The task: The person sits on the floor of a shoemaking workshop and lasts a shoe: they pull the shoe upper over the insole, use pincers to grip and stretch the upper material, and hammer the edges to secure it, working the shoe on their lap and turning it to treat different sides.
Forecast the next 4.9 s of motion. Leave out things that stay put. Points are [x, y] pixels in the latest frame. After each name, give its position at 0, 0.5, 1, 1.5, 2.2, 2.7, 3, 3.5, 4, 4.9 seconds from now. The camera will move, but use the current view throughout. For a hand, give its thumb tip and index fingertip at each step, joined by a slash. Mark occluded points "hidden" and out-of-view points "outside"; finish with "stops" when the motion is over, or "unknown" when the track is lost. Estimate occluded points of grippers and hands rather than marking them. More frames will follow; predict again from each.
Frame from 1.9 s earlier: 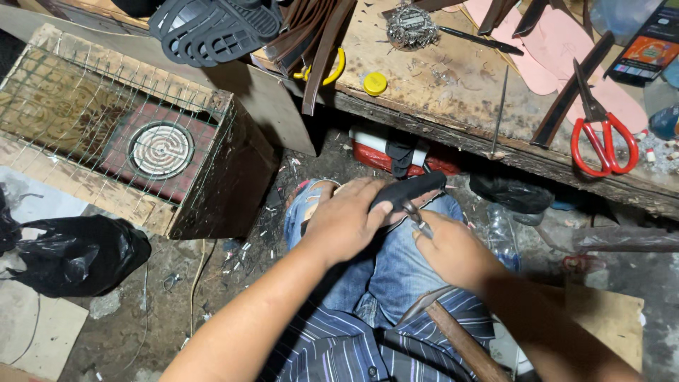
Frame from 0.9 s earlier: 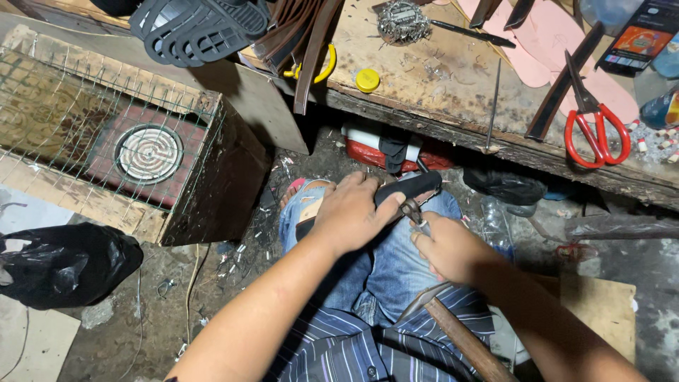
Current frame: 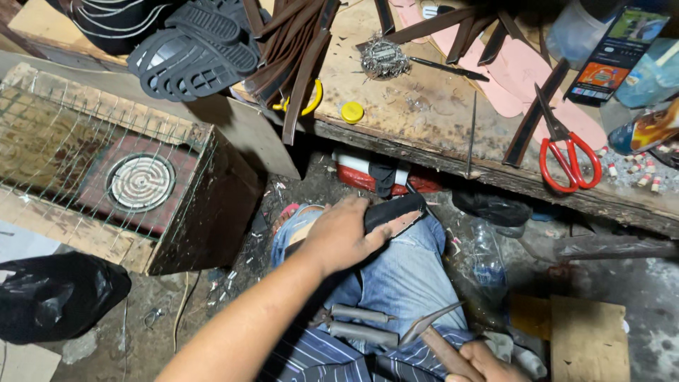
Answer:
black shoe on a wooden last: [369, 220] [369, 243] [361, 243] [357, 246] [365, 247] [338, 231] [333, 244] [339, 248] [335, 253] [348, 231]
metal pincers: [355, 323] [355, 323] [355, 323] [355, 323] [355, 323] [333, 323] [355, 306] [407, 264] [398, 262] [383, 240]
wooden-handled hammer: [443, 348] [464, 287] [439, 246] [483, 263] [433, 353] [443, 370] stops
left hand: [387, 233]/[367, 207] [372, 257]/[381, 229] [343, 263]/[348, 216] [331, 264]/[336, 223] [380, 266]/[372, 217] [306, 236]/[294, 211] [294, 261]/[273, 217] [360, 255]/[365, 221] [362, 260]/[365, 227] [365, 227]/[354, 214]
right hand: [450, 369]/[464, 346] [456, 317]/[469, 290] [442, 282]/[448, 269] [421, 272]/[429, 271] outside/[428, 348] [350, 352]/[341, 305] [353, 332]/[339, 297] [411, 287]/[416, 263] [399, 282]/[414, 273] [400, 257]/[399, 250]

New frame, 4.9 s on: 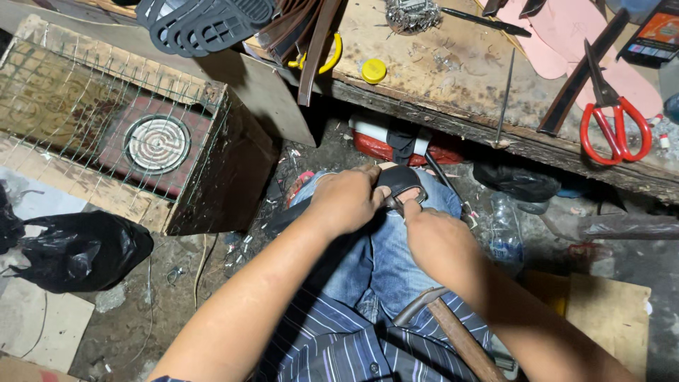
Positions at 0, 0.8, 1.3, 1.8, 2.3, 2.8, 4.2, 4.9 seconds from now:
black shoe on a wooden last: [366, 196] [360, 194] [343, 247] [323, 262] [364, 194] [360, 204] [346, 205] [358, 200]
metal pincers: [401, 208] [405, 210] [419, 228] [435, 248] [453, 271] [370, 246] [359, 230] [367, 235]
left hand: [384, 192]/[373, 179] [352, 220]/[348, 173] [317, 250]/[302, 193] [302, 254]/[282, 204] [347, 219]/[336, 179] [340, 240]/[344, 194] [337, 239]/[347, 194] [339, 227]/[350, 198]
right hand: [419, 225]/[418, 218] [407, 223]/[413, 209] [462, 293]/[470, 272] [471, 281]/[479, 263] [431, 289]/[419, 252] [368, 264]/[360, 253] [357, 246]/[362, 225] [377, 256]/[380, 249]

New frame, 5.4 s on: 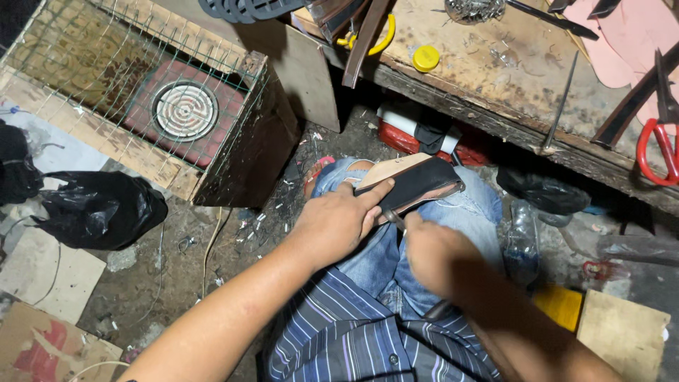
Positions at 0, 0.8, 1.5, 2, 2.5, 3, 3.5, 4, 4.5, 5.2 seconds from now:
black shoe on a wooden last: [395, 189] [401, 188] [401, 186] [405, 182] [410, 181] [405, 180] [393, 194] [401, 221] [395, 221] [394, 218]
metal pincers: [397, 222] [403, 225] [403, 213] [414, 206] [415, 201] [376, 277] stops
wooden-handled hammer: [440, 311] [440, 311] [440, 311] [440, 311] [440, 311] [480, 327] [516, 341] [481, 259] [490, 244] [508, 265]
left hand: [376, 213]/[386, 181] [387, 213]/[399, 183] [393, 201]/[401, 171] [397, 200]/[403, 166] [408, 192]/[397, 160] [420, 186]/[380, 152] [361, 235]/[353, 185] [375, 241]/[381, 205] [377, 239]/[385, 209] [374, 238]/[376, 206]
right hand: [419, 244]/[418, 234] [423, 239]/[423, 236] [426, 233]/[426, 225] [431, 229]/[431, 218] [440, 225]/[440, 215] [393, 308]/[394, 266] [512, 350]/[527, 320] [484, 274]/[497, 246] [480, 271]/[483, 260] [449, 274]/[454, 230]

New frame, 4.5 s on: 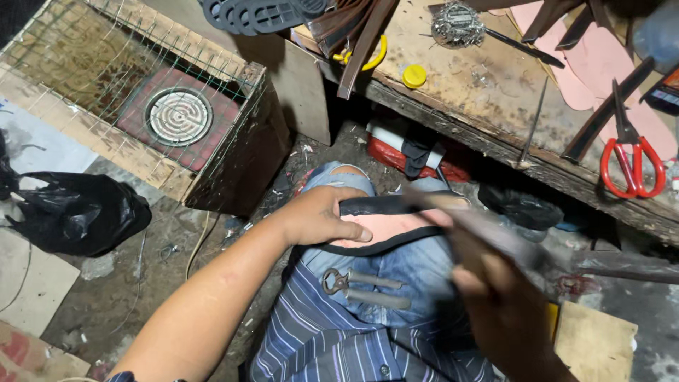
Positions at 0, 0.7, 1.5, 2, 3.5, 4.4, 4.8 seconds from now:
black shoe on a wooden last: [384, 224] [383, 221] [392, 211] [381, 196] [388, 194] [394, 197] [358, 225]
metal pincers: [364, 289] [364, 289] [364, 289] [364, 289] [364, 289] [364, 289] [389, 282]
wooden-handled hammer: [472, 244] [490, 262] [401, 245] [455, 215] [473, 203] [570, 134] [570, 134]
left hand: [367, 240]/[375, 213] [364, 239]/[366, 210] [364, 238]/[360, 212] [349, 225]/[353, 183] [349, 228]/[347, 187] [358, 237]/[370, 220] [321, 191]/[379, 204]
right hand: [463, 271]/[465, 261] [435, 274]/[439, 233] [402, 271]/[413, 255] [453, 246]/[467, 206] [476, 240]/[488, 203] [469, 187]/[466, 159] [415, 251]/[404, 235]

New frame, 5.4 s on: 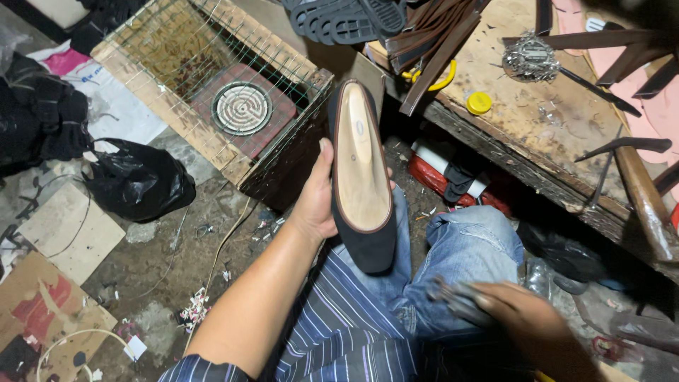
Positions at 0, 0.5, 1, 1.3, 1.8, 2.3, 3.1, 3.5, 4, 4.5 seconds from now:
black shoe on a wooden last: [361, 178] [381, 178] [410, 199] [428, 215] [375, 249] [333, 247] [406, 259] [407, 272] [394, 265] [404, 249]
metal pincers: [458, 299] [466, 322] [474, 347] [474, 347] [474, 347] [474, 347] hidden hidden hidden hidden
left hand: [319, 141]/[379, 150] [348, 138]/[396, 150] [413, 201]/[431, 182] [425, 220]/[457, 201] [352, 202]/[398, 231] [296, 210]/[357, 229] [392, 221]/[432, 244] [407, 233]/[428, 249] [395, 235]/[415, 246] [404, 235]/[410, 222]
right hand: [488, 306]/[476, 291] [509, 359]/[508, 349] [497, 265]/[476, 262] [473, 235]/[444, 227] [503, 261]/[497, 252] [513, 296]/[513, 286] [462, 335]/[469, 294] [409, 235]/[420, 190] [406, 218]/[404, 197] [408, 277]/[411, 240]

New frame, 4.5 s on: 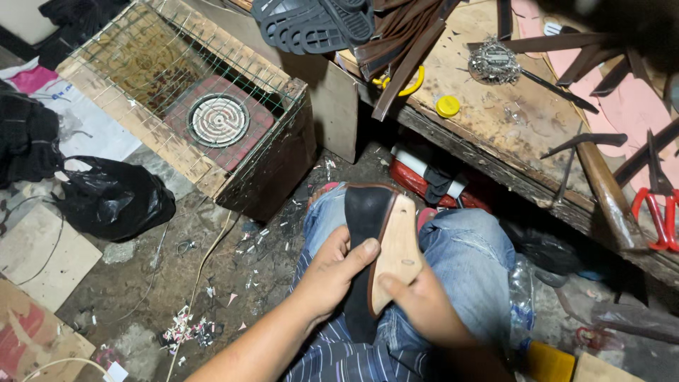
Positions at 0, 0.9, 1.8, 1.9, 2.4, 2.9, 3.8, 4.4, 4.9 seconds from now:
black shoe on a wooden last: [379, 255] [388, 237] [392, 235] [393, 234] [396, 238] [395, 234] [350, 252] [369, 260] [354, 264]
wooden-handled hammer: [603, 183] [597, 172] [536, 237] [480, 247] [442, 245] [624, 179] [614, 190] stops
left hand: [375, 240]/[383, 226] [330, 197]/[341, 202] [318, 193]/[348, 205] [324, 190]/[351, 200] [335, 201]/[343, 209] [338, 198]/[338, 202] [301, 161]/[328, 180] [370, 184]/[364, 208] [342, 180]/[361, 198]
right hand: [385, 283]/[387, 245] [590, 203]/[625, 186] [517, 278]/[513, 268] [477, 293]/[475, 295] [441, 286]/[448, 288] [611, 208]/[646, 192] [388, 336]/[369, 301] [400, 237]/[403, 225] [452, 338]/[459, 316]

